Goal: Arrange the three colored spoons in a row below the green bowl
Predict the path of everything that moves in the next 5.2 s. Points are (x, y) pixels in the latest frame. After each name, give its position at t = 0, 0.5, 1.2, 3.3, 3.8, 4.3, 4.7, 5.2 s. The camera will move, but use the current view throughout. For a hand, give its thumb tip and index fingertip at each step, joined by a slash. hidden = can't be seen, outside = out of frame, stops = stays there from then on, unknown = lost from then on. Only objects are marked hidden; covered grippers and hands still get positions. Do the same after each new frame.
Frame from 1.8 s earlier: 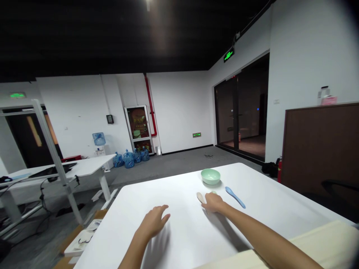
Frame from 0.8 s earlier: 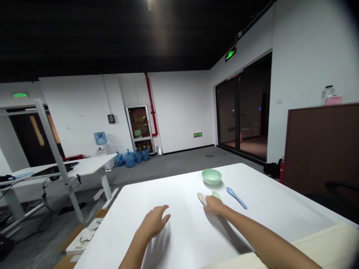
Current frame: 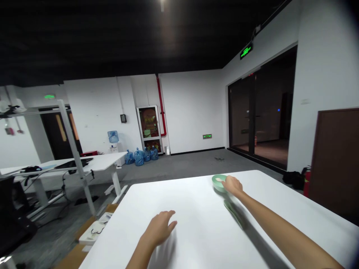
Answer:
beige spoon: (221, 182) (225, 186) (230, 190) hidden (224, 179) (223, 203) (223, 208) (224, 209)
right hand: (223, 181)/(226, 183) (225, 186)/(228, 185) (232, 194)/(233, 187) (224, 187)/(225, 183) (228, 185)/(232, 189) (227, 210)/(229, 211) (227, 215)/(226, 211) (228, 217)/(227, 212)

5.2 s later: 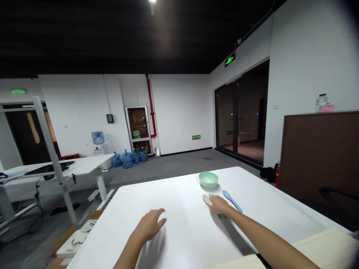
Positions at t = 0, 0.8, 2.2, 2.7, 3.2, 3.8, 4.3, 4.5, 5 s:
green spoon: (211, 197) (211, 197) (210, 195) (191, 206) (190, 205) (192, 209) stops
right hand: (212, 209)/(212, 205) (212, 187)/(213, 180) (214, 202)/(215, 201) (194, 209)/(194, 206) (188, 209)/(192, 207) (213, 195)/(214, 189) (218, 197)/(219, 190) stops

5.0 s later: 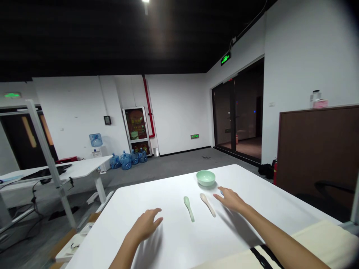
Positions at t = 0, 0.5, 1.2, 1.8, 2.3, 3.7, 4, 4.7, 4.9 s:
beige spoon: (207, 203) (207, 203) (205, 185) (205, 176) hidden (209, 181) (208, 180) (204, 172) (206, 172)

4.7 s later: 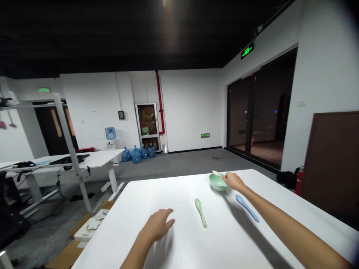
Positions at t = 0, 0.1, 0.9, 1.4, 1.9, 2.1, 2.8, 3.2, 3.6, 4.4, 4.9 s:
beige spoon: (219, 175) (222, 175) (225, 205) (228, 202) (235, 203) (236, 203) (240, 207) stops
blue spoon: (247, 207) (247, 207) (247, 207) (247, 207) (247, 207) (247, 207) (247, 205) (234, 196) (223, 205) (222, 210) (222, 210)
right hand: (223, 178)/(226, 182) (225, 180)/(229, 186) (229, 215)/(233, 218) (232, 210)/(234, 211) (241, 210)/(240, 209) (243, 212)/(241, 211) (248, 210)/(249, 208) (235, 203)/(237, 203) (227, 212)/(228, 213) (228, 191)/(232, 191) (241, 203)/(242, 196)

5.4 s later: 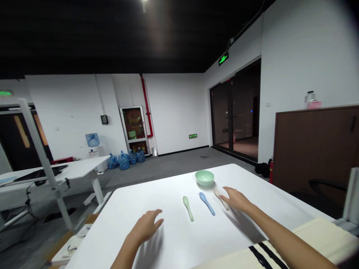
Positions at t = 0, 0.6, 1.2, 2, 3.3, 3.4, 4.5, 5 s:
beige spoon: (220, 198) (220, 198) (220, 198) (218, 195) (207, 180) (207, 180) (210, 181) (210, 181)
right hand: (221, 195)/(223, 189) (221, 195)/(223, 190) (222, 195)/(223, 191) (223, 202)/(223, 199) (209, 178)/(212, 178) (210, 175)/(212, 177) (222, 192)/(222, 187) (212, 176)/(213, 176)

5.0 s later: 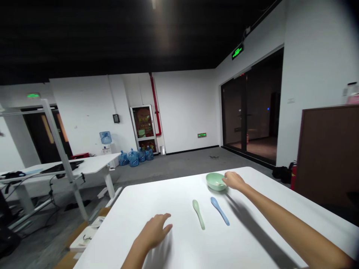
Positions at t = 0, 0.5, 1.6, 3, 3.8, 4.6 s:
beige spoon: (223, 184) (220, 183) (211, 191) (205, 212) stops
green spoon: (199, 213) (199, 213) (199, 213) (197, 210) (216, 193) (244, 200)
right hand: (225, 180)/(226, 180) (221, 184)/(223, 181) (217, 197)/(219, 200) (197, 213)/(199, 211) (223, 202)/(227, 205) (252, 207)/(250, 205)

